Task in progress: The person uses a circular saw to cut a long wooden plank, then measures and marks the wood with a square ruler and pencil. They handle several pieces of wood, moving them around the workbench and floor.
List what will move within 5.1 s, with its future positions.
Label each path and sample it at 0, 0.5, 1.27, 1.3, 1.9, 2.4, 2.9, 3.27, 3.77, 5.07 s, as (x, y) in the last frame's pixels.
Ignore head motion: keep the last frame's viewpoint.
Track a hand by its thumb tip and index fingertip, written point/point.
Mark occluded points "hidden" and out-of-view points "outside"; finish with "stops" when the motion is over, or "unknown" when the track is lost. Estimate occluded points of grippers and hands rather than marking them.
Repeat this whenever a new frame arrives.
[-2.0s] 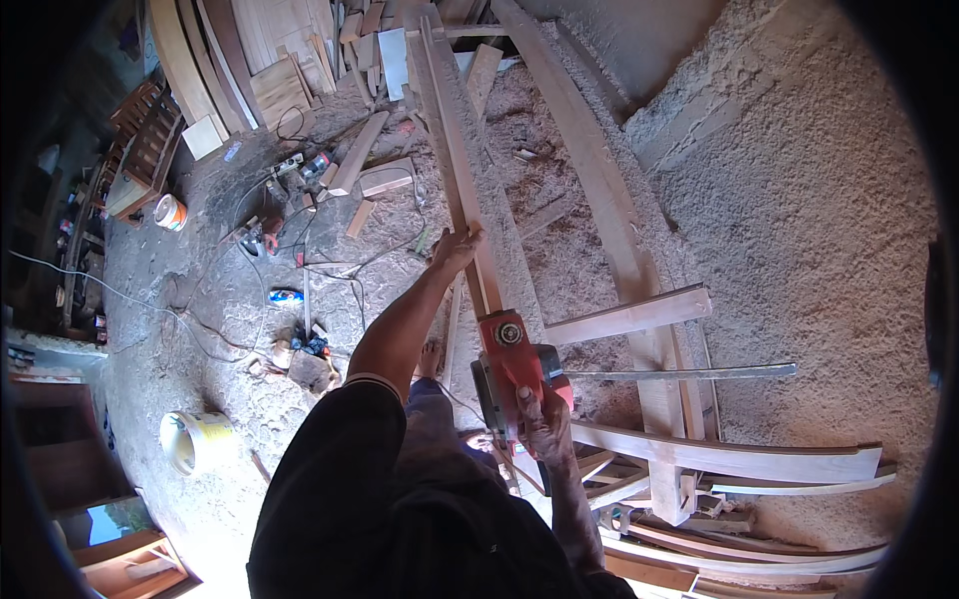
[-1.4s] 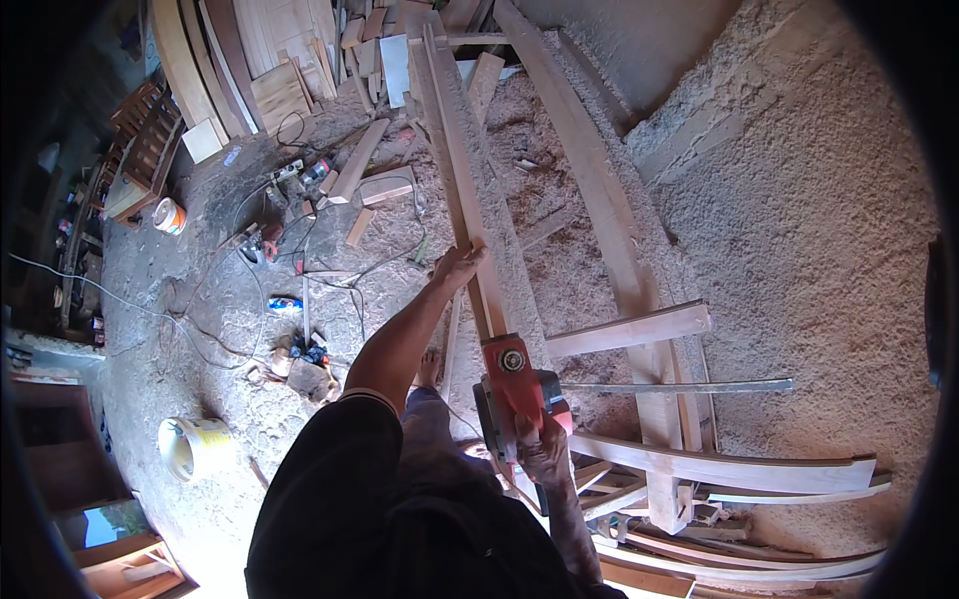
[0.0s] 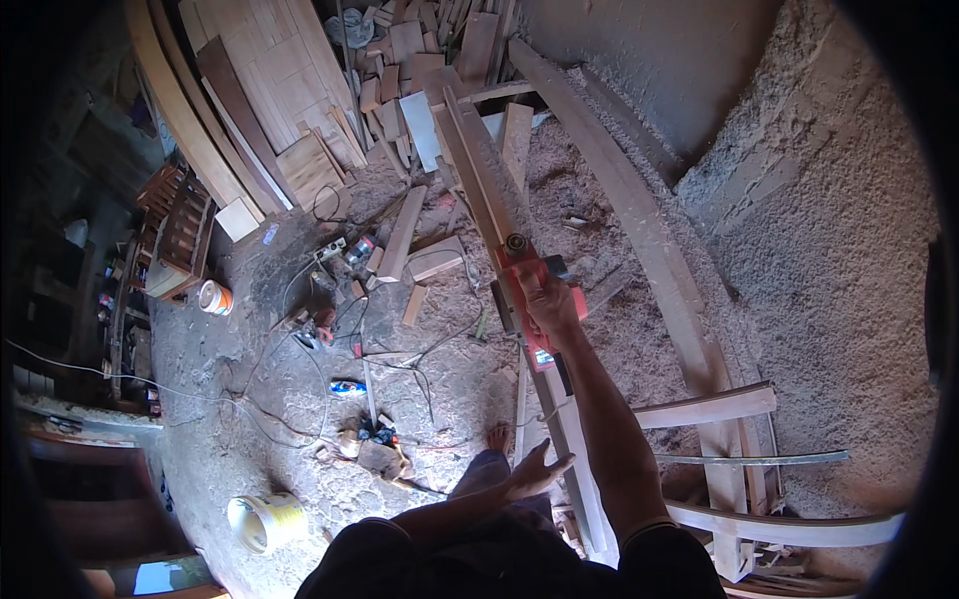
red electric planer: (533, 292) (512, 237) (470, 147) (469, 145) (452, 99) (440, 84) (424, 70) (382, 184) (396, 296) (397, 464)
long wooden plank: (524, 337) (520, 308) (491, 221) (489, 221) (479, 196) (473, 187) (480, 199) (490, 211) (534, 361) (534, 361)
left hand: (571, 460)/(554, 444) (561, 360)/(542, 344) (537, 305)/(506, 296) (537, 307)/(505, 297) (537, 312)/(510, 309) (500, 282)/(481, 287) (489, 273)/(477, 278) (515, 292)/(507, 291) (460, 423)/(454, 419) (443, 499)/(440, 497)
right hand: (517, 266)/(527, 297) (496, 208)/(503, 237) (457, 127)/(462, 147) (455, 124)/(460, 143) (440, 80)/(440, 94) (426, 62)/(429, 78) (409, 59)/(413, 62) (378, 171)/(382, 188) (400, 291)/(415, 305) (413, 474)/(405, 468)

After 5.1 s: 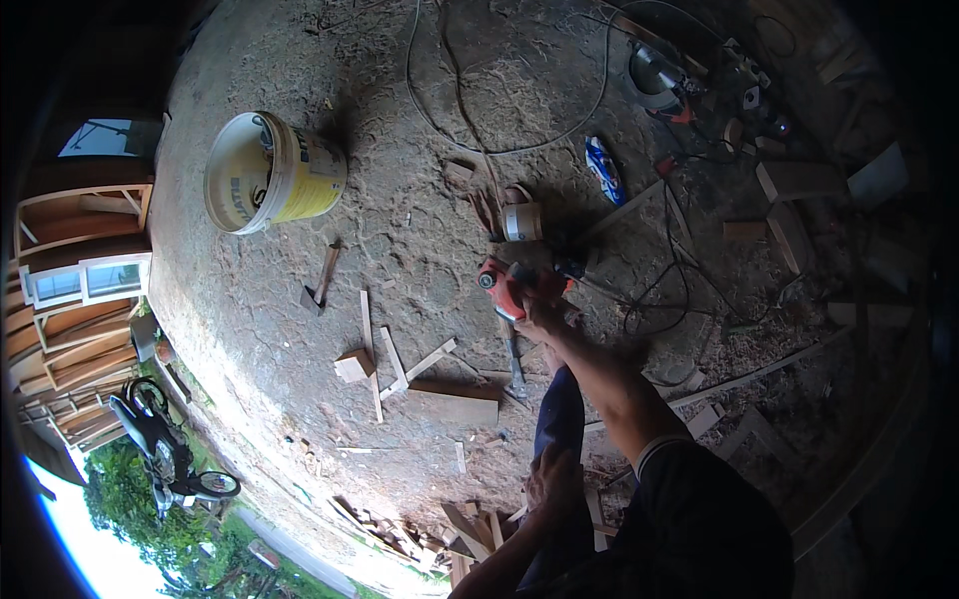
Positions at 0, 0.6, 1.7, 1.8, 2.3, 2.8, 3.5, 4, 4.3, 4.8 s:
red electric planer: (523, 288) (516, 271) (565, 313) stops
long wooden plank: (771, 510) (771, 510) (771, 510) (771, 510) (771, 510) (755, 524) (751, 540) (720, 566) stops
left hand: (578, 466)/(572, 452) (571, 461)/(564, 444) (696, 400)/(690, 381) (706, 445)/(710, 431) (715, 493)/(715, 477) (727, 530)/(737, 509) (690, 548)/(716, 513) (722, 504)/(743, 470) (731, 521)/(751, 493) outside
right hand: (522, 314)/(522, 298) (513, 303)/(509, 276) (646, 552)/(661, 541) (637, 575)/(651, 565) outside (626, 592)/(642, 585) (564, 593)/outside outside outside outside

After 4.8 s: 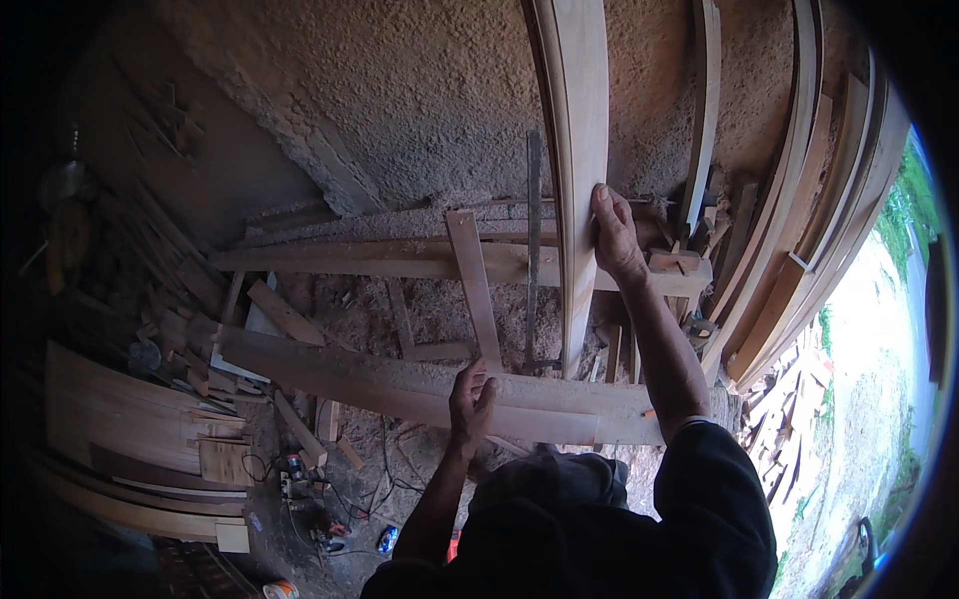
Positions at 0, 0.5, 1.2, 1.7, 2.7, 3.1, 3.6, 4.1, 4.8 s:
stack of long wooden boards: (580, 165) (404, 30) outside (473, 42) (368, 387) (430, 412) (458, 412) (467, 408) (467, 401)
left hand: (493, 382)/(479, 359) (566, 315)/(539, 264) (515, 261)/(463, 200) (491, 218)/(430, 150) (372, 398)/(374, 366) (340, 403)/(340, 370) (366, 407)/(372, 372) (382, 408)/(389, 374) (384, 410)/(392, 374)
right hand: (595, 183)/(570, 195) outside/(388, 62) (313, 66)/outside outside (675, 385)/(666, 376) (613, 439)/(602, 432) (591, 444)/(602, 433) (599, 430)/(599, 429) (600, 416)/(604, 407)

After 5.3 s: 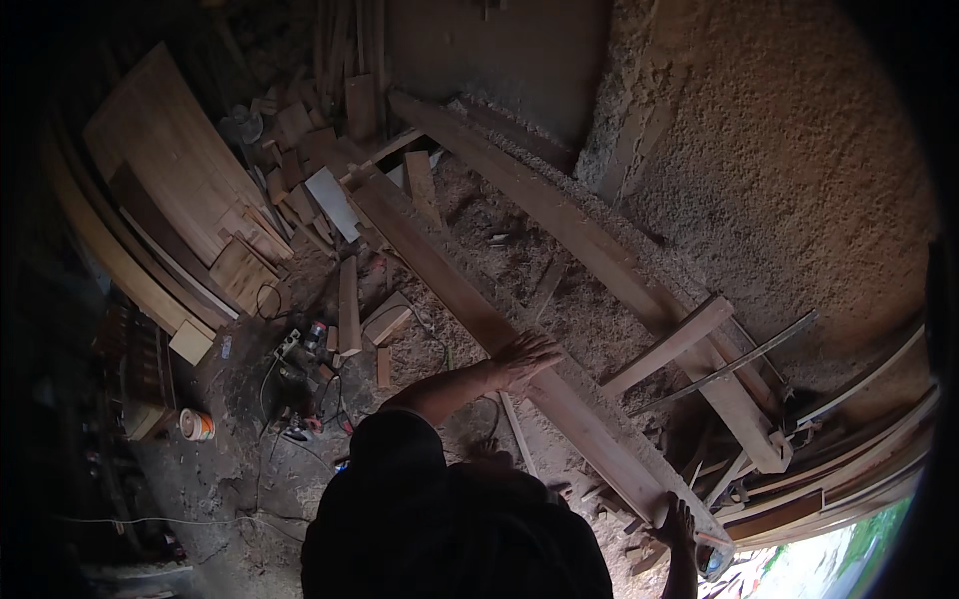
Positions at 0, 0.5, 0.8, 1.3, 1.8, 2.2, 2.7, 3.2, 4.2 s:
stack of long wooden boards: (517, 359) (498, 337) (495, 332) (495, 330) (519, 377) (544, 415) (545, 405) (541, 396) (583, 394)
orange pencil: (716, 539) (716, 539) (716, 539) (716, 539) (716, 539) (716, 539) (723, 540) (693, 562) hidden
left hand: (534, 395)/(561, 353) (499, 301)/(457, 308) (496, 303)/(458, 307) (496, 304)/(457, 308) (474, 299)/(456, 296) (556, 361)/(552, 321) (593, 481)/(633, 458) (597, 477)/(638, 454) (649, 505)/(683, 493)
right hand: (648, 534)/(673, 492) (653, 530)/(672, 491) (654, 529)/(673, 492) (654, 529)/(673, 492) (638, 535)/(660, 499) (656, 512)/(683, 487) (688, 517)/(689, 518) (688, 542)/(698, 540) (439, 565)/(435, 562)

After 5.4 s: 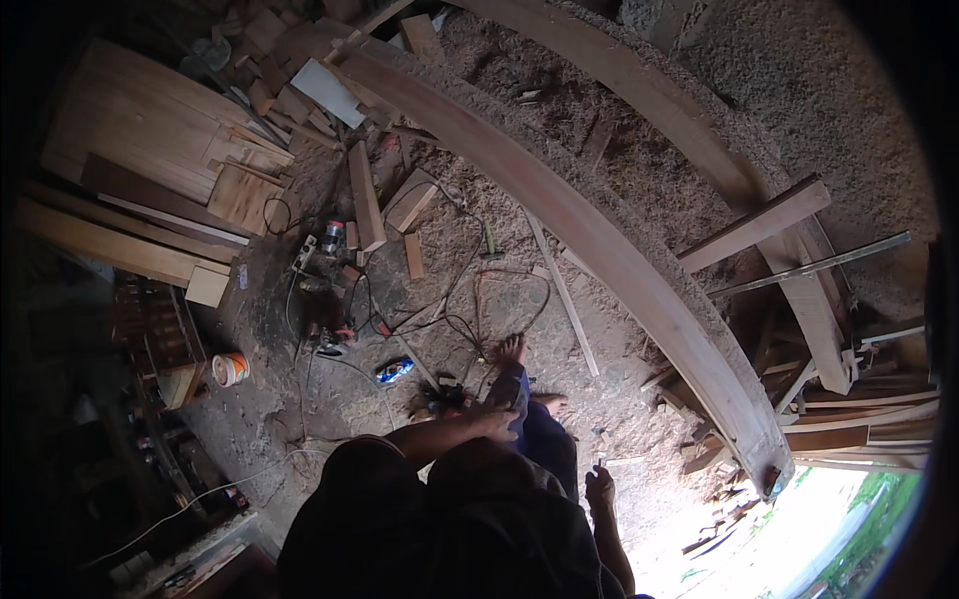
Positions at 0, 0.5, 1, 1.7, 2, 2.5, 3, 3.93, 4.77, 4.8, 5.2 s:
orange pencil: (599, 467) hidden hidden hidden hidden (609, 447) (607, 463) (619, 427) (610, 364) (611, 351) (634, 262)
left hand: (514, 439)/(517, 412) (534, 439)/(530, 402) (546, 440)/(538, 409) (530, 414)/(518, 400) (513, 417)/(502, 406) (506, 421)/(502, 417) (532, 381)/(524, 368) (459, 397)/(456, 405) (451, 380)/(450, 379) (450, 377)/(449, 376) (479, 258)/(472, 260)
right hand: (587, 473)/(593, 467) (568, 458)/(578, 446) (579, 450)/(587, 443) (592, 436)/(596, 430) (601, 436)/(603, 428) (606, 461)/(609, 452) (590, 465)/(593, 457) (606, 433)/(608, 426) (609, 387)/(610, 374) (610, 377)/(612, 361) (618, 285)/(627, 257)

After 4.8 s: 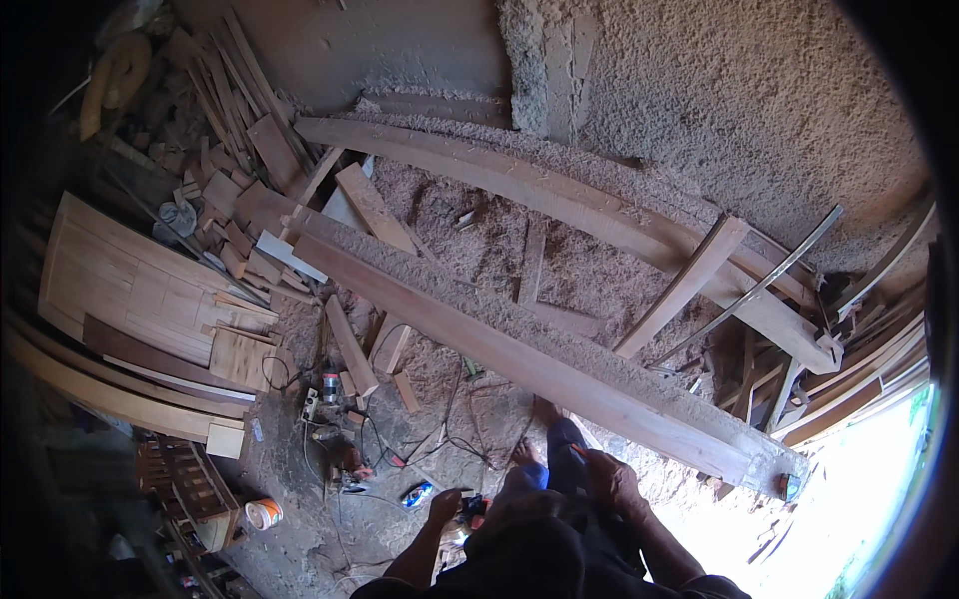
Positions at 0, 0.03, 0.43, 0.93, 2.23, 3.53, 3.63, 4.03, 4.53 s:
stack of long wooden boards: (509, 359) (509, 359) (510, 371) (507, 381) (498, 297) (477, 289) (478, 298) (483, 307) (475, 335)
orange pencil: (581, 452) (576, 445) (564, 382) (555, 390) (580, 329) (562, 331) (562, 344) (565, 350) (555, 378)
left hand: (463, 492)/(462, 491) (460, 489)/(460, 489) (451, 395)/(449, 394) (478, 353)/(449, 347) (605, 547)/(604, 546) (575, 519)/(578, 520) (564, 524)/(567, 526) (525, 544)/(530, 546) (432, 411)/(413, 402)
right hand: (591, 468)/(589, 457) (587, 461)/(585, 448) (568, 388)/(569, 362) (561, 401)/(566, 374) (577, 345)/(569, 315) (562, 344)/(560, 317) (561, 351)/(559, 322) (566, 366)/(562, 326) (557, 398)/(558, 351)

